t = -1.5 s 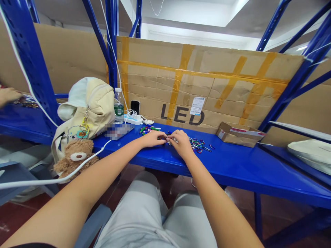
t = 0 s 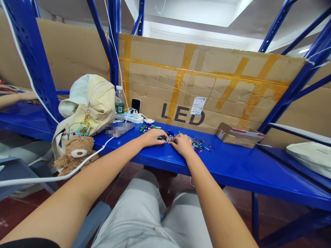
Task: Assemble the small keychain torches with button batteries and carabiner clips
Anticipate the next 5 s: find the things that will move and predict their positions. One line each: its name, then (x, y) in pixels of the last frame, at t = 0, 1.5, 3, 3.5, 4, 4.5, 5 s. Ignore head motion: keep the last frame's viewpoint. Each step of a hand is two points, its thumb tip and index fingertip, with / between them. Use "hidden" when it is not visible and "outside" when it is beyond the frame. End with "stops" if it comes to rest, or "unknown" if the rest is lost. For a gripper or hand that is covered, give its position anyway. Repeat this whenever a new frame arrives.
right hand: (171, 142)/(172, 143) (169, 143)/(170, 142) (185, 138)/(185, 139) (178, 143)/(177, 143) (175, 135)/(171, 133) (172, 137)/(171, 137) (172, 137)/(172, 137)

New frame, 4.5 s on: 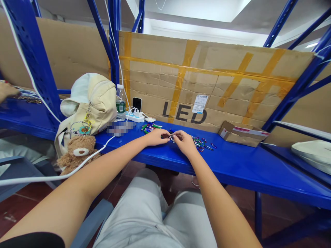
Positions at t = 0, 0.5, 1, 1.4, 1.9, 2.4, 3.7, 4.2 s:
small dark keychain torch: (165, 136) (166, 136) (167, 135) (166, 134) hidden hidden hidden (172, 133)
small carabiner clip: hidden hidden hidden hidden hidden hidden (209, 147) (177, 134)
left hand: (169, 140)/(171, 139) (170, 140)/(171, 139) (170, 138)/(172, 137) (170, 137)/(172, 136) (170, 137)/(172, 138) (171, 137)/(173, 136) (171, 138)/(171, 137) (173, 134)/(170, 137)
right hand: (174, 136)/(172, 136) (174, 136)/(173, 135) (174, 135)/(174, 135) (174, 136)/(174, 136) (172, 138)/(174, 141) (174, 136)/(177, 140) (210, 147)/(211, 150) (174, 134)/(176, 138)

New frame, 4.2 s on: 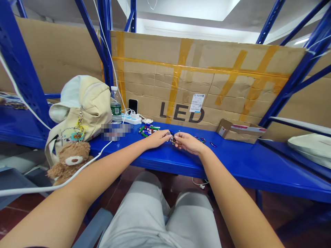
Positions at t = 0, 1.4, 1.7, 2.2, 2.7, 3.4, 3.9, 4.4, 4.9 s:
small dark keychain torch: (170, 135) (172, 135) (172, 127) hidden hidden hidden hidden hidden hidden
small black keychain torch: hidden hidden hidden hidden hidden (172, 126) (164, 136) (165, 138) (166, 138)
left hand: (172, 136)/(169, 139) (171, 136)/(174, 133) (172, 129)/(173, 131) (168, 117)/(168, 111) (164, 134)/(164, 133) (168, 130)/(170, 126) (169, 141)/(170, 138) (168, 144)/(169, 141) (168, 144)/(169, 141)
right hand: (173, 136)/(175, 139) (174, 139)/(175, 141) (179, 135)/(178, 137) (181, 134)/(180, 138) (178, 139)/(178, 141) (175, 143)/(176, 143) (173, 143)/(174, 143) (173, 139)/(172, 139) (175, 137)/(172, 134)

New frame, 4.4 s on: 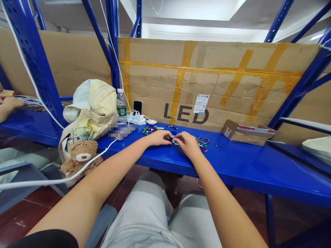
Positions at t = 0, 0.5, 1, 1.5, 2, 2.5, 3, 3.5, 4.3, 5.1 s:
left hand: (171, 144)/(172, 140) (171, 144)/(172, 141) (171, 144)/(173, 141) (169, 137)/(173, 136) (168, 137)/(172, 135) (171, 139)/(172, 138) (171, 138)/(172, 137) (170, 140)/(172, 137) (170, 141)/(171, 140) (170, 138)/(170, 136)
right hand: (176, 138)/(174, 139) (178, 137)/(175, 134) (177, 137)/(175, 137) (177, 142)/(177, 141) (174, 143)/(175, 143) (177, 134)/(176, 134) (182, 136)/(179, 134) (179, 141)/(179, 142) (177, 134)/(176, 135) (191, 140)/(190, 141)

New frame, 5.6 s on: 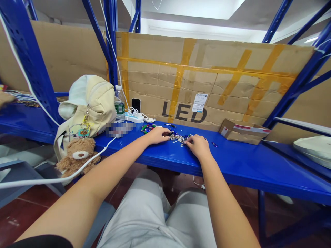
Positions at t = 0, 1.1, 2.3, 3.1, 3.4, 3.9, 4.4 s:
small black keychain torch: (167, 134) (173, 128) hidden hidden hidden (175, 130) (173, 132)
small carabiner clip: hidden hidden hidden hidden (201, 142) (196, 130) (177, 134)
left hand: (170, 138)/(171, 134) (174, 132)/(172, 131) (173, 144)/(177, 143) (173, 133)/(174, 131) (173, 135)/(174, 134) (176, 132)/(178, 131) (176, 134)/(176, 135)
right hand: (186, 142)/(187, 143) (178, 123)/(178, 131) (179, 142)/(179, 147) (204, 141)/(203, 143) (201, 144)/(199, 145) (195, 130)/(194, 133) (176, 131)/(177, 133)

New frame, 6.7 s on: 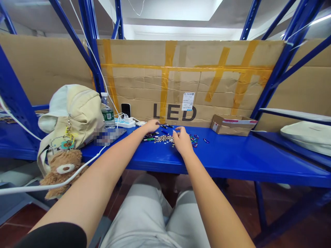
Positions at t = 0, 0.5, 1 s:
left hand: (159, 127)/(161, 125) (157, 134)/(156, 132) unknown
right hand: (174, 132)/(174, 131) (178, 130)/(178, 129) (213, 146)/(212, 147)

